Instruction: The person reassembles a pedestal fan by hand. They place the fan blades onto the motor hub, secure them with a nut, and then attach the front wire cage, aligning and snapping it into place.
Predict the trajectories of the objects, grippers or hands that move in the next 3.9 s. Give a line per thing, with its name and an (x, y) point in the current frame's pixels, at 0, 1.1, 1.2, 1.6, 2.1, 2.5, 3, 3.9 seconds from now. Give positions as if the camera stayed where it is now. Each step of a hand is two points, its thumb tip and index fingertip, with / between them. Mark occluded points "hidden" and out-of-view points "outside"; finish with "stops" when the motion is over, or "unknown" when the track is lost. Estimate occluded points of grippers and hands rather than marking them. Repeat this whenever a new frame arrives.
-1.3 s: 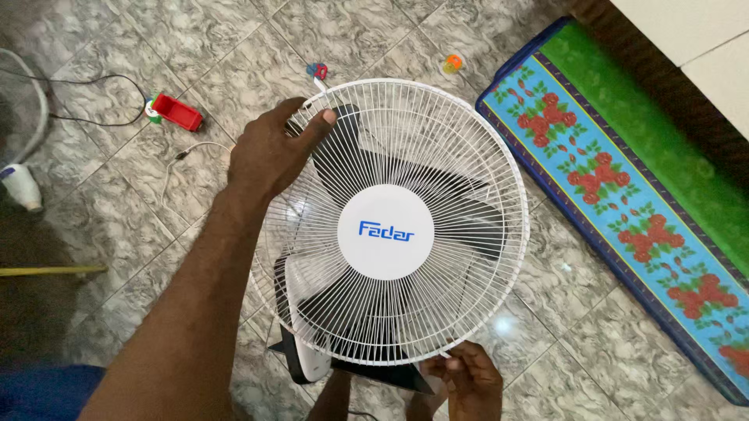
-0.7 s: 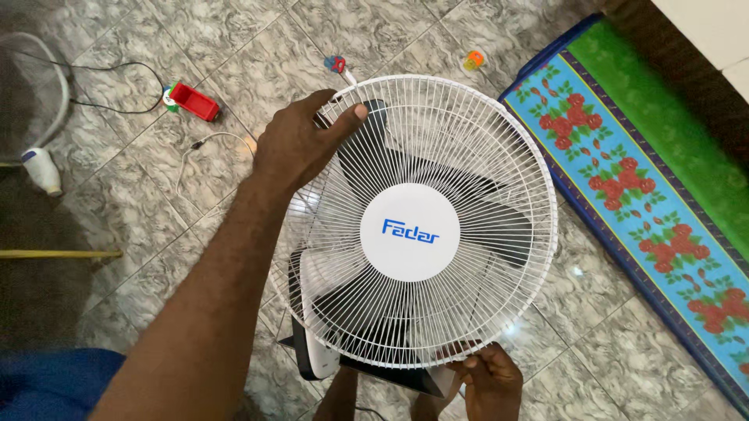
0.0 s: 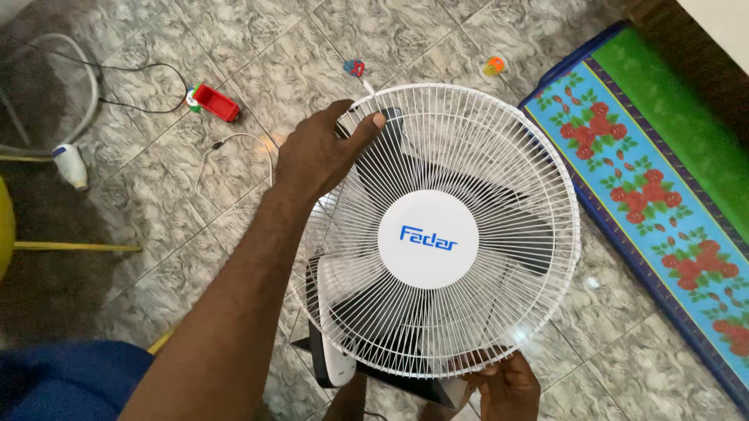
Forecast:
white Fadar fan with wire cage: (428, 236) (426, 245) (428, 244) (428, 242) (427, 249) (433, 254) (432, 250) (421, 272)
left hand: (382, 121)/(343, 107) (386, 135)/(353, 116) (385, 134)/(351, 116) (389, 134)/(352, 111) (410, 163)/(369, 115) (441, 198)/(413, 137) (450, 198)/(424, 137) (399, 319)/(392, 252)
right hand: (485, 366)/(490, 344) (467, 347)/(484, 319) (467, 346)/(485, 318) (472, 345)/(492, 314) (468, 345)/(501, 313) (466, 337)/(480, 311) (450, 330)/(469, 313) (622, 327)/(667, 278)

